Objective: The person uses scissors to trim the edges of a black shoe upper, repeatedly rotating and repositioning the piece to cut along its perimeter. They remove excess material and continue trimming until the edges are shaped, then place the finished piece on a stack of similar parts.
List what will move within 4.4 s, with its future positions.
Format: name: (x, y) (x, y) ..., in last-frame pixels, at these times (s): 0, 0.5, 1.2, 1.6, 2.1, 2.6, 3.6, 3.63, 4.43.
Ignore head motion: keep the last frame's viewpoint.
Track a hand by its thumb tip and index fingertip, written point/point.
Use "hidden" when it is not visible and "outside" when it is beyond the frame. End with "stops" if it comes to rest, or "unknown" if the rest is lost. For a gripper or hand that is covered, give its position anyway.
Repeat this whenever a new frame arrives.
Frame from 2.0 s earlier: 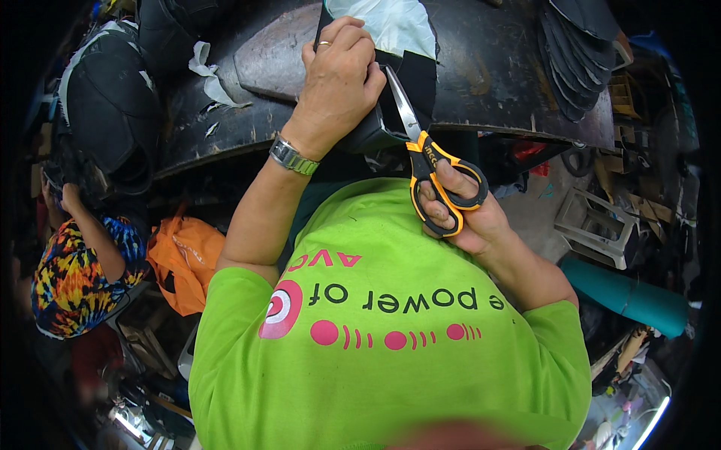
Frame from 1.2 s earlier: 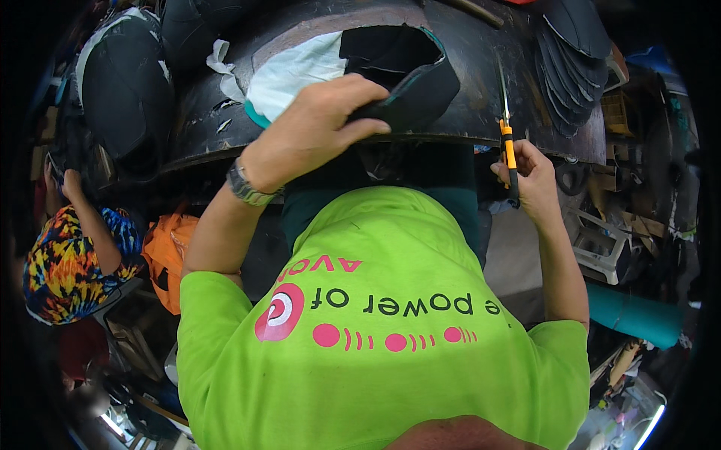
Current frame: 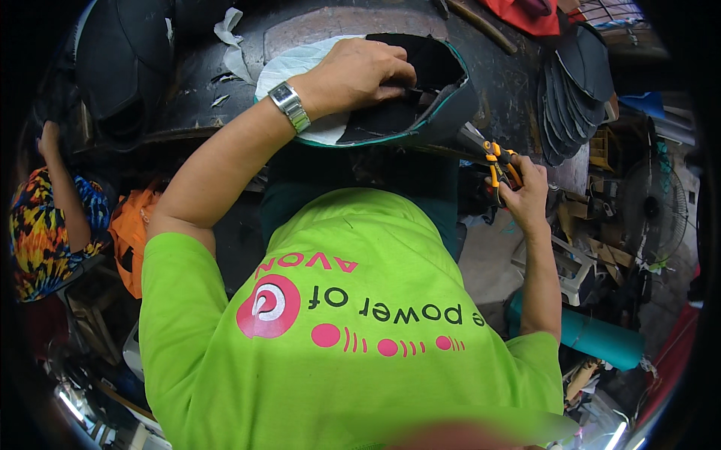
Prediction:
orange and black scissors: (491, 152) (481, 129) (479, 134) (483, 132) (481, 135) (473, 138) (460, 148) (462, 149) (435, 162)
black shoe upper with white lining: (370, 92) (367, 94) (373, 94) (374, 92) (376, 94) (377, 96) (372, 91) (374, 89) (404, 101)
left hand: (400, 95)/(406, 81) (405, 85)/(405, 77) (414, 83)/(412, 77) (416, 80)/(415, 76) (417, 78)/(417, 76) (416, 80)/(413, 74) (392, 153)/(408, 129) (394, 144)/(413, 128) (373, 119)/(377, 83)
right hand: (498, 181)/(511, 162) (490, 154)/(498, 129) (492, 158)/(500, 142) (493, 154)/(501, 135) (488, 153)/(496, 131) (482, 149)/(491, 131) (453, 164)/(464, 161) (452, 167)/(463, 165) (439, 187)/(434, 188)

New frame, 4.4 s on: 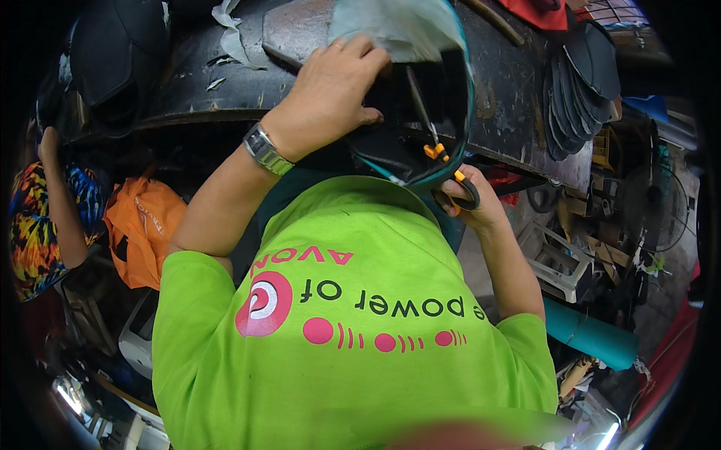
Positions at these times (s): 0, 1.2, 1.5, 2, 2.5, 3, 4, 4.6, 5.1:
orange and black scissors: (436, 152) (451, 184) (446, 156) (436, 169) (435, 173) (435, 178) (425, 168) stops
black shoe upper with white lining: (406, 88) (420, 80) (419, 82) (413, 90) (406, 90) (405, 91) (404, 89) (414, 90) (416, 88)
left hand: (373, 105)/(378, 69) (402, 91)/(413, 81) (396, 107)/(403, 99) (383, 115)/(390, 106) (378, 114)/(390, 107) (378, 116)/(391, 107) (378, 115)/(384, 110) (383, 95)/(385, 86) (382, 88)/(383, 79)
right hand: (440, 177)/(435, 179) (493, 201)/(441, 202) (494, 182)/(440, 193) (478, 185)/(444, 206) (473, 195)/(440, 209) (478, 189)/(438, 205) (461, 182)/(422, 197) (470, 186)/(437, 206) (467, 179)/(439, 207)

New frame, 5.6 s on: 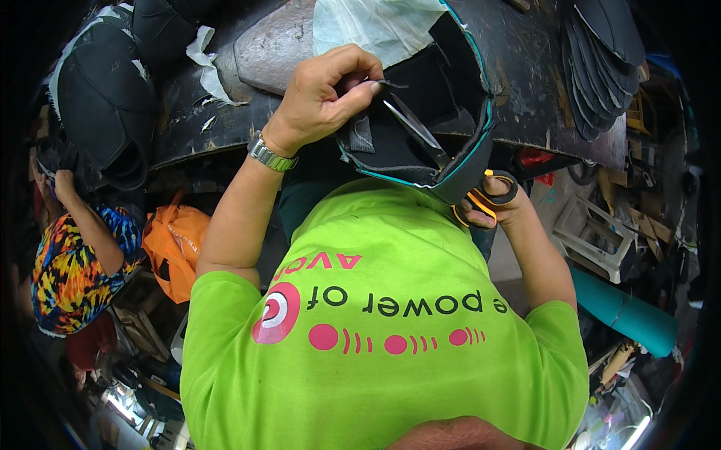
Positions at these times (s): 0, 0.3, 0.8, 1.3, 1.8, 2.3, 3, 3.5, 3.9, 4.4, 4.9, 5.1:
orange and black scissors: (444, 161) (447, 162) (447, 163) (450, 162) (454, 163) (454, 166) (454, 162) (455, 162) (446, 157) (540, 203) (434, 133) (431, 136)
black shoe upper with white lining: (409, 79) (408, 78) (412, 80) (412, 79) (412, 80) (413, 81) (414, 81) (414, 81) (411, 79) (395, 43) (403, 34) (403, 36)
right hand: (490, 175)/(463, 203) (490, 170)/(464, 200) (495, 178)/(464, 201) (491, 172)/(457, 191) (496, 169)/(459, 186) (493, 174)/(462, 197) (495, 171)/(461, 194) (488, 169)/(455, 187) (469, 183)/(457, 193) (561, 242)/(517, 214) (482, 146)/(429, 185) (483, 154)/(429, 189)

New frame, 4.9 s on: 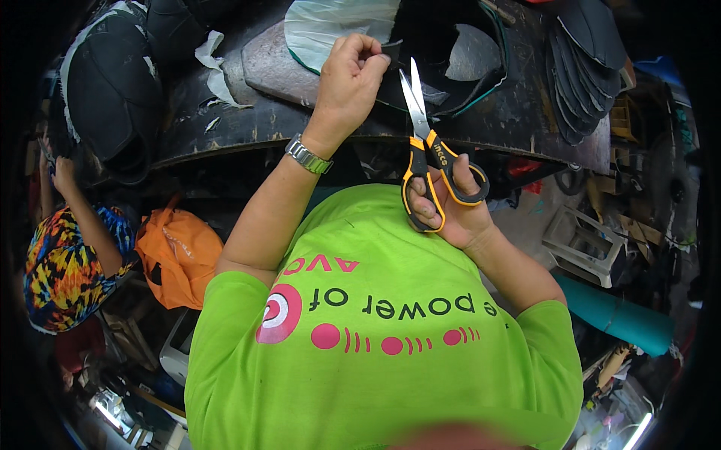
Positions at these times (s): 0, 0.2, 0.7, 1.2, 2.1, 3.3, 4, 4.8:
orange and black scissors: (424, 137) (421, 140) (425, 140) (500, 118) (532, 96) (483, 132) (439, 156) (463, 202)
black shoe upper with white lining: (397, 47) (397, 49) (397, 41) (400, 29) (408, 25) (360, 68) (373, 86) (375, 91)
left hand: (379, 57)/(376, 54) (384, 59)/(379, 57) (378, 60)/(373, 61) (405, 95)/(384, 69) (382, 77)/(393, 50) (427, 87)/(429, 58) (410, 128)/(413, 66) (399, 124)/(409, 87)
right hand: (468, 148)/(419, 186) (469, 156)/(419, 190) (460, 164)/(425, 192) (493, 163)/(469, 157) (517, 151)/(490, 129) (480, 171)/(468, 169) (459, 192)/(421, 189) (478, 228)/(458, 229)

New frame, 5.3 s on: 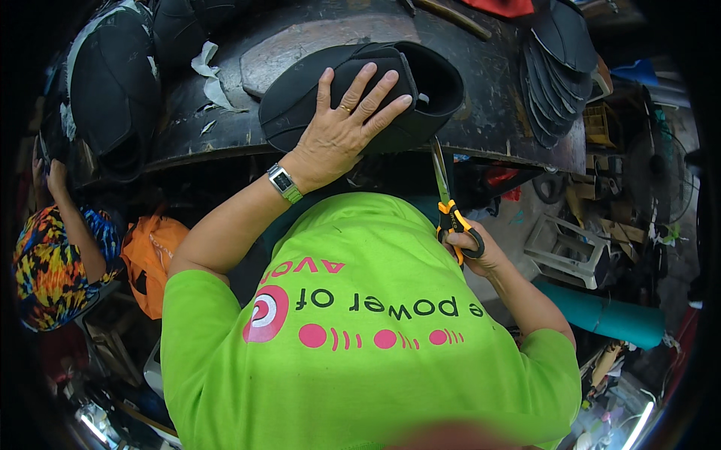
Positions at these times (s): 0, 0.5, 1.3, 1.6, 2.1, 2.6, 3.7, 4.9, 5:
orange and black scissors: (447, 206) (446, 188) (442, 194) (444, 194) (446, 191) (447, 193) (446, 195) (423, 185) (418, 186)
black shoe upper with white lining: (363, 98) (391, 117) (387, 120) (388, 119) (389, 118) (388, 118) (390, 117) (394, 115) (388, 113)
left hand: (357, 142)/(408, 98) (399, 179)/(432, 113) (375, 194)/(424, 134) (370, 185)/(425, 133) (388, 188)/(418, 106) (395, 161)/(414, 93) (394, 164)/(411, 93) (375, 163)/(381, 70) (370, 162)/(373, 69)
right hand: (448, 237)/(443, 234) (448, 199)/(423, 201) (438, 205)/(420, 197) (438, 204)/(422, 197) (438, 202)/(423, 189) (436, 202)/(425, 185) (432, 205)/(425, 195) (421, 208)/(425, 215) (416, 211)/(425, 212)

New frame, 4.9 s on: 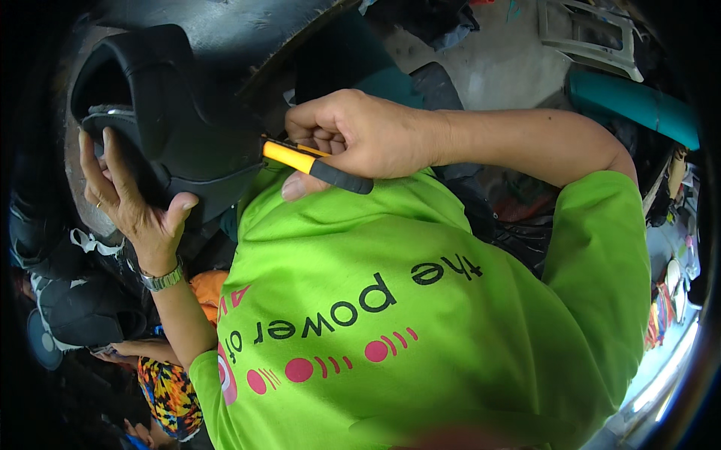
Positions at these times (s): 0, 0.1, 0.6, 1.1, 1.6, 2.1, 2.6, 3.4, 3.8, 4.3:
orange and black scissors: (276, 150) (274, 154) (275, 157) (324, 143) (323, 133) (316, 127) (318, 122) (321, 100) (330, 82) (342, 68)
black shoe upper with white lining: (169, 126) (167, 128) (166, 128) (173, 121) (163, 114) (160, 111) (157, 109) (160, 117) stops
left hand: (206, 194)/(111, 126) (203, 197)/(111, 130) (203, 199)/(129, 134) (215, 177)/(166, 121) (214, 153)/(180, 105) unknown
right hand: (285, 202)/(322, 168) (287, 203)/(317, 165) (288, 206)/(319, 169) (336, 202)/(333, 163) (333, 194)/(339, 155) (315, 174)/(330, 150) (314, 169)/(326, 148) (306, 125)/(293, 100) (312, 115)/(308, 86) (322, 108)/(313, 77)

